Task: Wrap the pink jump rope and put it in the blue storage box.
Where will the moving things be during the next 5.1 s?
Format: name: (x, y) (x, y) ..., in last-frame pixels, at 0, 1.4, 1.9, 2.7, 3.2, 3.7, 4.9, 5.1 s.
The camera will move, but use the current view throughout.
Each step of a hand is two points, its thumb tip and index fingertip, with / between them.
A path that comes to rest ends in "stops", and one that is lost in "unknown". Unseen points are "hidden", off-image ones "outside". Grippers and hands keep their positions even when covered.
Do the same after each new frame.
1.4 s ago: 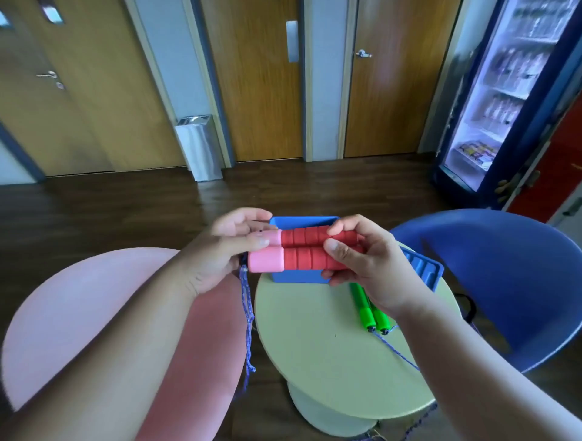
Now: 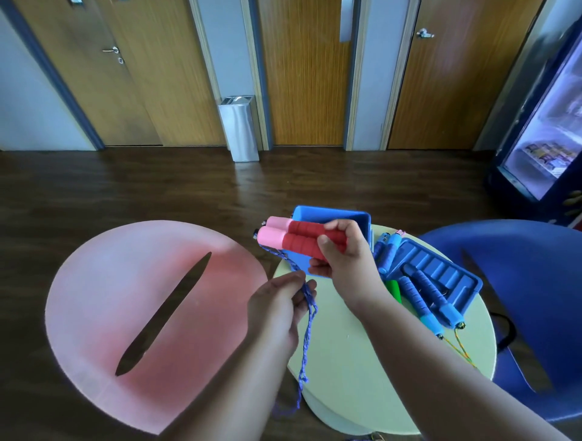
pink and red handled jump rope: (305, 238) (310, 259) (299, 268) (295, 276) (312, 260) (327, 216) (338, 190) (338, 204)
left hand: (304, 280)/(306, 280) (294, 270)/(299, 251) (307, 235)/(299, 232) (315, 217)/(319, 214) (307, 217)/(306, 217) (338, 228)/(336, 252) (354, 260)/(363, 290) (354, 231)/(356, 251)
right hand: (324, 237)/(326, 232) (323, 267)/(324, 254) (306, 272)/(320, 256) (316, 274)/(325, 257) (337, 254)/(341, 247) (341, 217)/(342, 211) (358, 188)/(369, 181) (354, 202)/(361, 197)

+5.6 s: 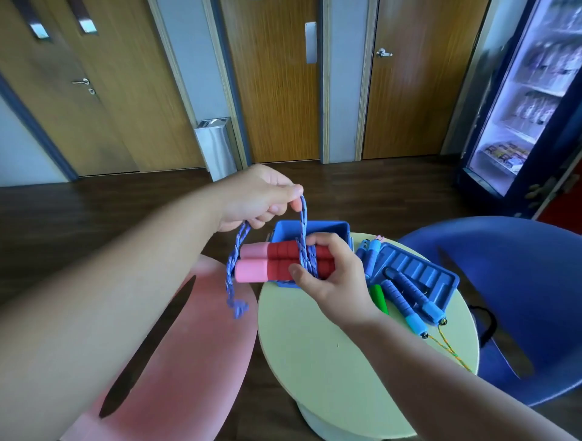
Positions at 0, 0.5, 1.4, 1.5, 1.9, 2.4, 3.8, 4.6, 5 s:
pink and red handled jump rope: (286, 261) (270, 294) (314, 239) (308, 260) (306, 268) (309, 259) (311, 246) (312, 251) (303, 247)
left hand: (298, 189)/(295, 210) (311, 224)/(301, 226) (321, 245)/(327, 274) (304, 228)/(307, 255) (259, 222)/(262, 243) (240, 249)/(246, 259) (278, 225)/(287, 235) (303, 246)/(297, 241) (286, 246)/(281, 242)
right hand: (292, 266)/(304, 243) (283, 292)/(284, 258) (334, 250)/(332, 235) (312, 270)/(319, 245) (313, 277)/(324, 250) (323, 264)/(334, 243) (323, 242)/(332, 226) (324, 231)/(336, 234) (373, 240)/(358, 252)

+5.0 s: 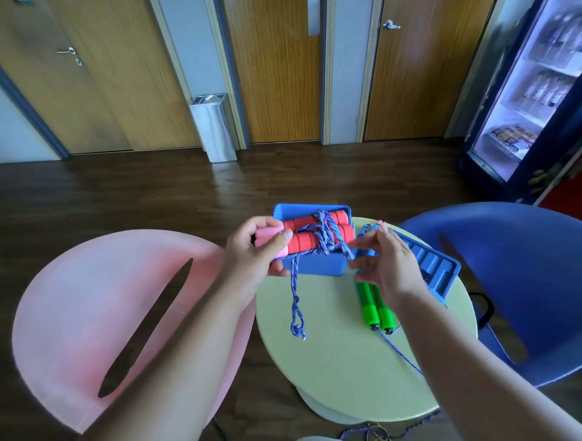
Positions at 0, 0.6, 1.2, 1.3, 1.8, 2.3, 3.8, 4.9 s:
pink and red handled jump rope: (305, 234) (285, 231) (283, 242) (286, 242) (293, 261) (306, 265) (324, 264) (341, 265)
left hand: (287, 233)/(281, 228) (263, 234)/(258, 227) (250, 249)/(245, 238) (255, 249)/(249, 238) (274, 270)/(265, 253) (291, 279)/(285, 261) (299, 265)/(298, 256) (285, 249)/(285, 261)
right hand: (379, 227)/(362, 239) (295, 296)/(299, 290) (355, 239)/(348, 241) (358, 233)/(354, 235) (359, 247)/(359, 243) (356, 250)/(368, 252) (341, 250)/(348, 239) (380, 235)/(381, 241)

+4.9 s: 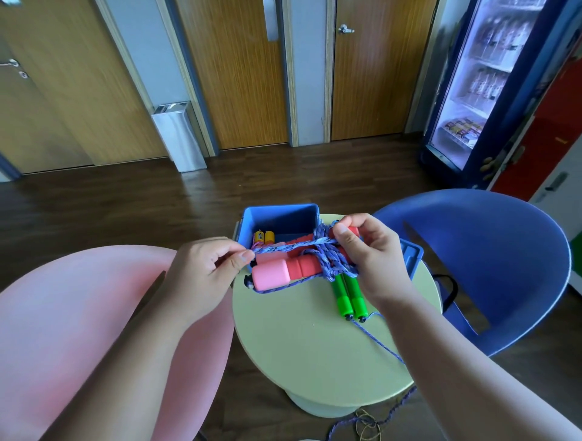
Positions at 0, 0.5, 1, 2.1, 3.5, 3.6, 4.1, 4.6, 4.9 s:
pink and red handled jump rope: (302, 258) (284, 240) (275, 242) (289, 248) (326, 270) (326, 270) (296, 233) (282, 222) (282, 234)
left hand: (246, 249)/(248, 260) (249, 265)/(249, 259) (277, 276)/(291, 289) (224, 253)/(252, 256) (294, 246)/(304, 254) (294, 243)/(300, 254) (263, 203)/(276, 210) (238, 242)/(246, 223) (233, 246)/(243, 222)
right hand: (336, 226)/(337, 232) (317, 203)/(318, 208) (310, 210)/(307, 220) (326, 221)/(316, 221) (353, 250)/(350, 246) (342, 256)/(340, 233) (303, 252)/(299, 230) (277, 227)/(285, 218) (276, 236)/(287, 227)

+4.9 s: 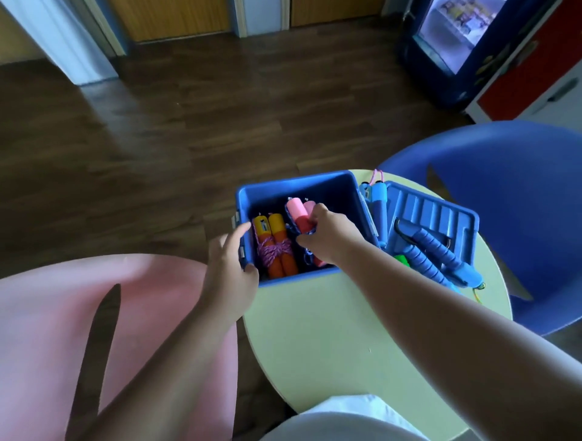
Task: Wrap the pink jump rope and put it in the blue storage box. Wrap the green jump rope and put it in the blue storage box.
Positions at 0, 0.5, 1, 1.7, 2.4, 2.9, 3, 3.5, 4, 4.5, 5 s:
pink and red handled jump rope: (307, 229) (303, 240) (304, 243) (314, 238) stops
green handled jump rope: (401, 260) (401, 260) (401, 260) (401, 260) (401, 260) (466, 339) (487, 348) (581, 431) outside outside outside
left hand: (239, 268)/(246, 224) (246, 267)/(241, 224) (247, 268)/(245, 225) (284, 303)/(262, 272) (402, 315)/(399, 301) (445, 352)/(445, 327) (468, 368)/(458, 329) outside/(553, 414) outside outside outside
right hand: (302, 237)/(313, 216) (320, 257)/(295, 231) (318, 260)/(293, 234) (373, 250)/(365, 239) (436, 324)/(425, 303) (451, 358)/(456, 345) (461, 369)/(469, 357) outside outside outside outside

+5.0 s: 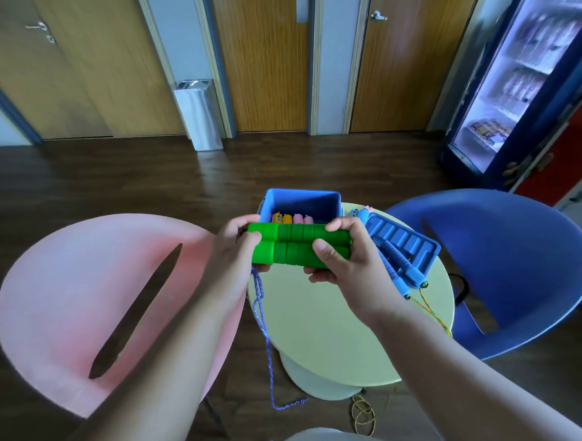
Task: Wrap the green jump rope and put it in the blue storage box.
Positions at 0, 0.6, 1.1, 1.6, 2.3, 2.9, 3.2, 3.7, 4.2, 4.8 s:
green handled jump rope: (298, 246) (317, 245) (316, 244) (321, 228) (290, 230) (284, 229) (306, 225) (287, 257) (288, 271) (301, 272)
left hand: (256, 235)/(263, 218) (279, 236)/(281, 226) (276, 233)/(279, 227) (254, 228)/(259, 229) (295, 260)/(299, 257) (295, 255)/(306, 265) (309, 286)/(308, 298) (315, 211)/(302, 213) (318, 219)/(298, 224) (282, 203)/(277, 214)
right hand: (318, 244)/(329, 236) (344, 234)/(346, 227) (341, 234)/(345, 229) (345, 225)/(351, 221) (308, 238)/(317, 223) (308, 238)/(315, 227) (325, 237)/(332, 223) (306, 241)/(321, 238) (312, 251)/(313, 241) (323, 249)/(318, 246)

